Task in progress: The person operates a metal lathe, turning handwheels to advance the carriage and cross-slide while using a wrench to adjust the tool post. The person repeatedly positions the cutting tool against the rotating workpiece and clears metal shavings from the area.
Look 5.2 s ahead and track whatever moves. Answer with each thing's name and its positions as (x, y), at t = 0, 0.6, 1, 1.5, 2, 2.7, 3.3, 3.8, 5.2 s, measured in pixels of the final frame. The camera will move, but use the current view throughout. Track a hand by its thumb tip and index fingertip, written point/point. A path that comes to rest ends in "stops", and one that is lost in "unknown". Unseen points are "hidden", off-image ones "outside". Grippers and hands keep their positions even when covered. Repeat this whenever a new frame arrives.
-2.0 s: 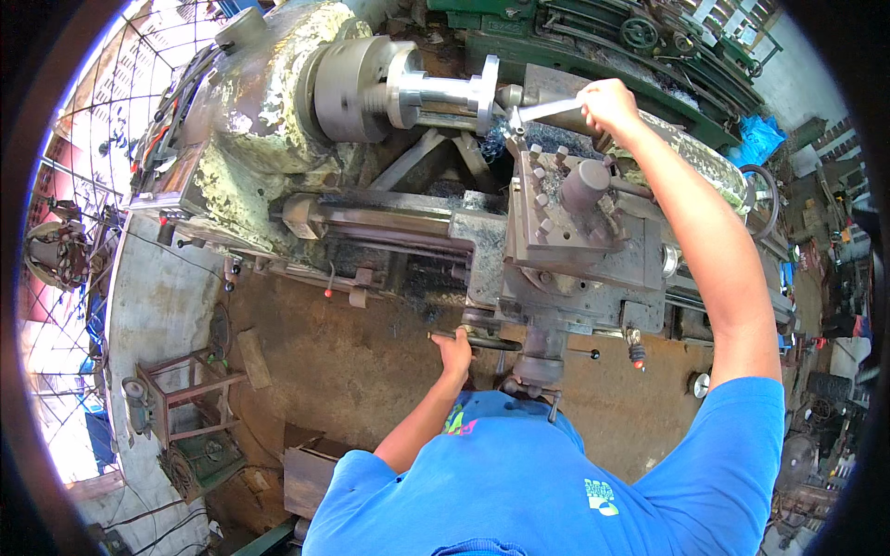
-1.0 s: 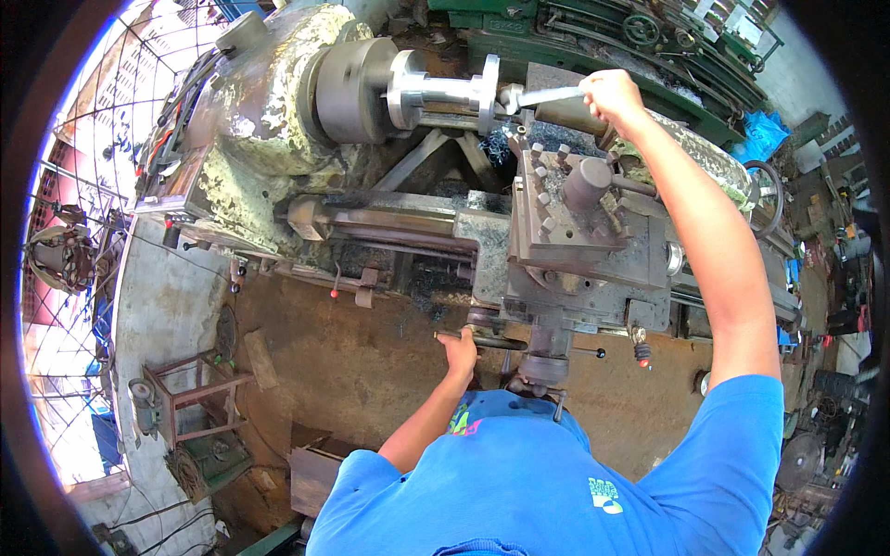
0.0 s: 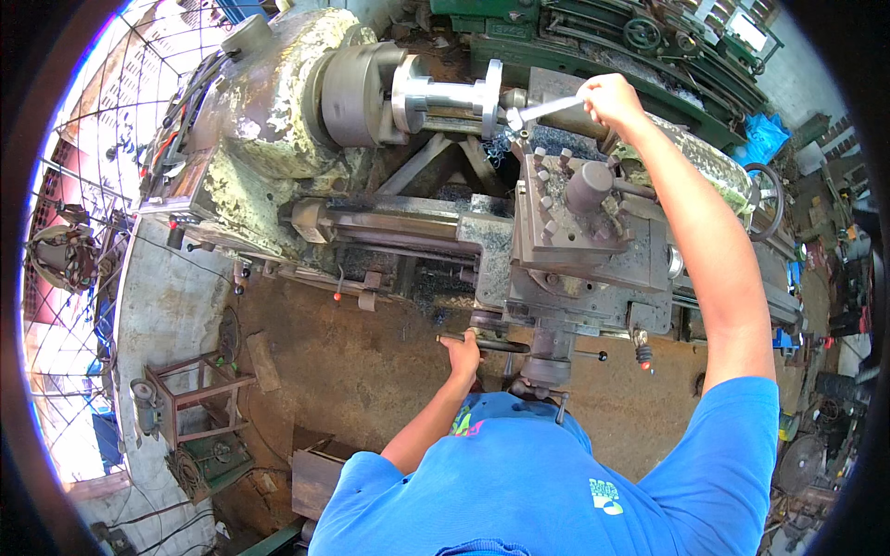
silver combination wrench: (553, 107) (553, 117) (582, 65) (455, 235) (504, 181) (474, 222) (642, 332) (643, 266) (641, 255)
left hand: (470, 329)/(441, 338) (470, 329)/(443, 337) (470, 328)/(438, 338) (480, 329)/(454, 334) (481, 327)/(449, 338) (484, 328)/(451, 331) (477, 328)/(464, 334) (464, 327)/(470, 331) (462, 354)/(471, 356)
right hand: (583, 91)/(578, 96) (575, 97)/(574, 100) (618, 61)/(615, 63) (475, 259)/(464, 269) (495, 199)/(492, 200) (465, 231)/(463, 234) (615, 357)/(600, 361) (628, 297)/(628, 294) (530, 375)/(570, 352)

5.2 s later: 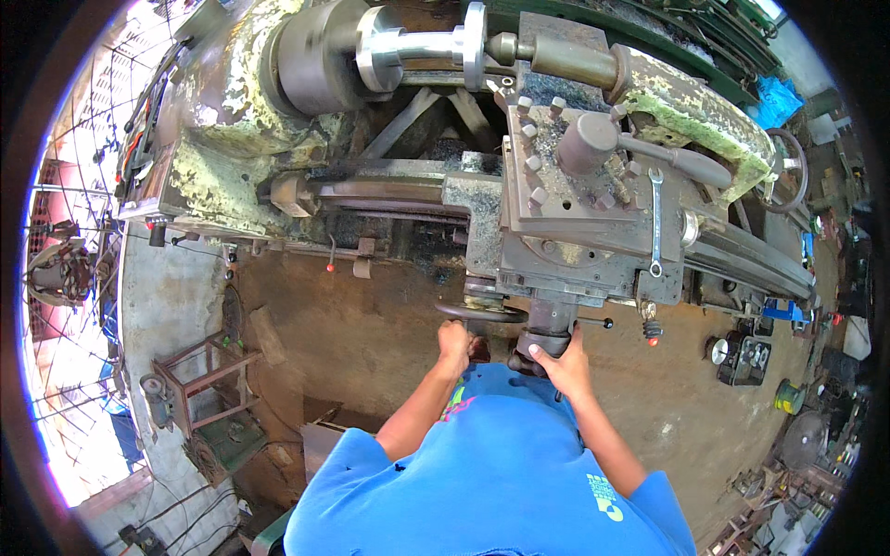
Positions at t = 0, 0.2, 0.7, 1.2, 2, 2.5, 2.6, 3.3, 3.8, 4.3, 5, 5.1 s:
spoked carriage handwheel: (481, 311) (480, 313) (478, 315) (485, 313) (481, 312) (481, 312) (482, 312) (480, 313) (470, 314) (457, 311) (471, 307) (473, 307)
lever with spring and red knob: (652, 331) (652, 331) (652, 331) (652, 331) (652, 331) (652, 331) (652, 331) (652, 331) (652, 331) (641, 331) (686, 356) (674, 357)
left hand: (460, 323)/(470, 325) (439, 318)/(447, 318) (451, 305)/(448, 308) (451, 301)/(450, 305) (445, 297)/(444, 303) (443, 298)/(445, 301) (443, 298)/(445, 302) (463, 302)/(447, 305) (447, 302)/(439, 303) (435, 295)/(430, 300) unknown
right hand: (531, 349)/(575, 322) (529, 348)/(575, 320) (528, 348)/(573, 317) (525, 348)/(570, 314) (524, 348)/(570, 311) (537, 351)/(563, 310) (539, 352)/(562, 310) (600, 321)/(600, 321) (596, 320)/(591, 329) (585, 317)/(584, 321) (655, 292)/(659, 290) (647, 287)/(651, 287)

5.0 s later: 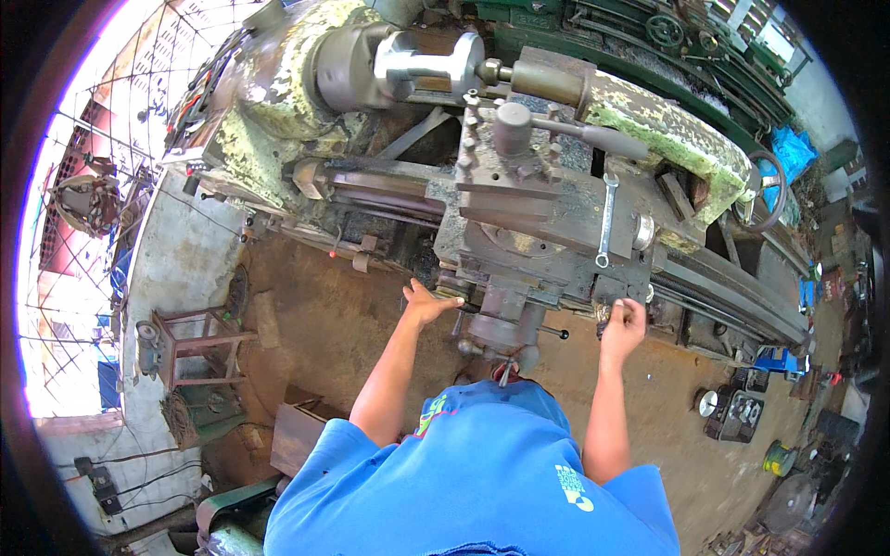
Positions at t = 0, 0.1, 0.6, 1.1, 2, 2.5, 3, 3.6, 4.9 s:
lever with spring and red knob: (612, 317) (600, 318) (578, 319) (582, 321) (587, 326) (589, 327) (591, 330) (608, 346) (598, 345)
right hand: (622, 303)/(626, 303) (613, 298)/(618, 299) (610, 286)/(620, 295) (610, 285)/(620, 291) (609, 287)/(618, 291) (611, 286)/(618, 290) (609, 283)/(616, 288) (602, 283)/(608, 285) (612, 283)/(613, 282)

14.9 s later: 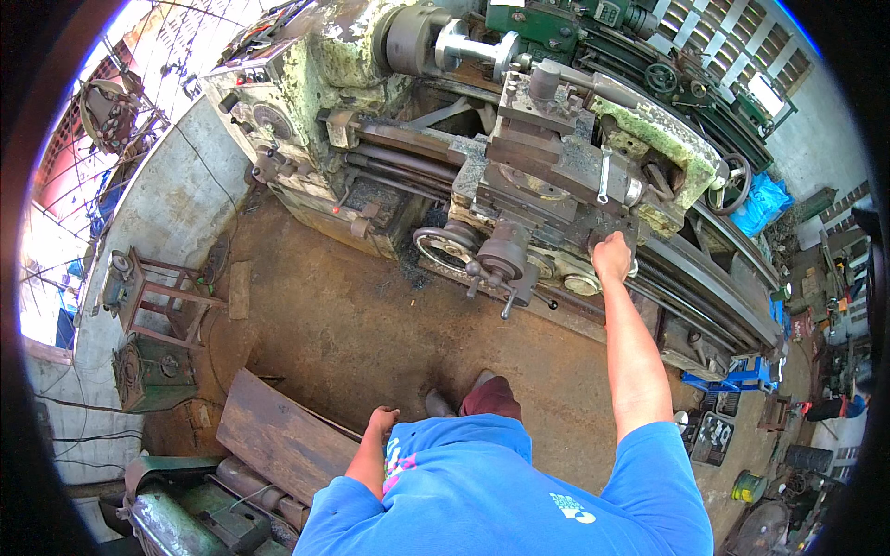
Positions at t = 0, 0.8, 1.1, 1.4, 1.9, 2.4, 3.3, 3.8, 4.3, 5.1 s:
lever with spring and red knob: (602, 247) (600, 247) (602, 248) (603, 252) (605, 264) (600, 277) (597, 304) (590, 324) stops
left hand: (399, 411)/(394, 411) (401, 412)/(395, 411) (404, 410)/(399, 410) (415, 403)/(409, 403) (435, 318)/(418, 311) (459, 253)/(413, 243) (455, 249)/(409, 242) (443, 249)/(403, 249) stops
right hand: (608, 244)/(609, 242) (608, 245)/(609, 242) (608, 246)/(609, 243) (610, 247)/(610, 244) (605, 253)/(608, 251) (603, 259)/(604, 262) (615, 287)/(611, 288) (550, 318)/(544, 322) (554, 314)/(547, 315) (558, 315)/(550, 315)

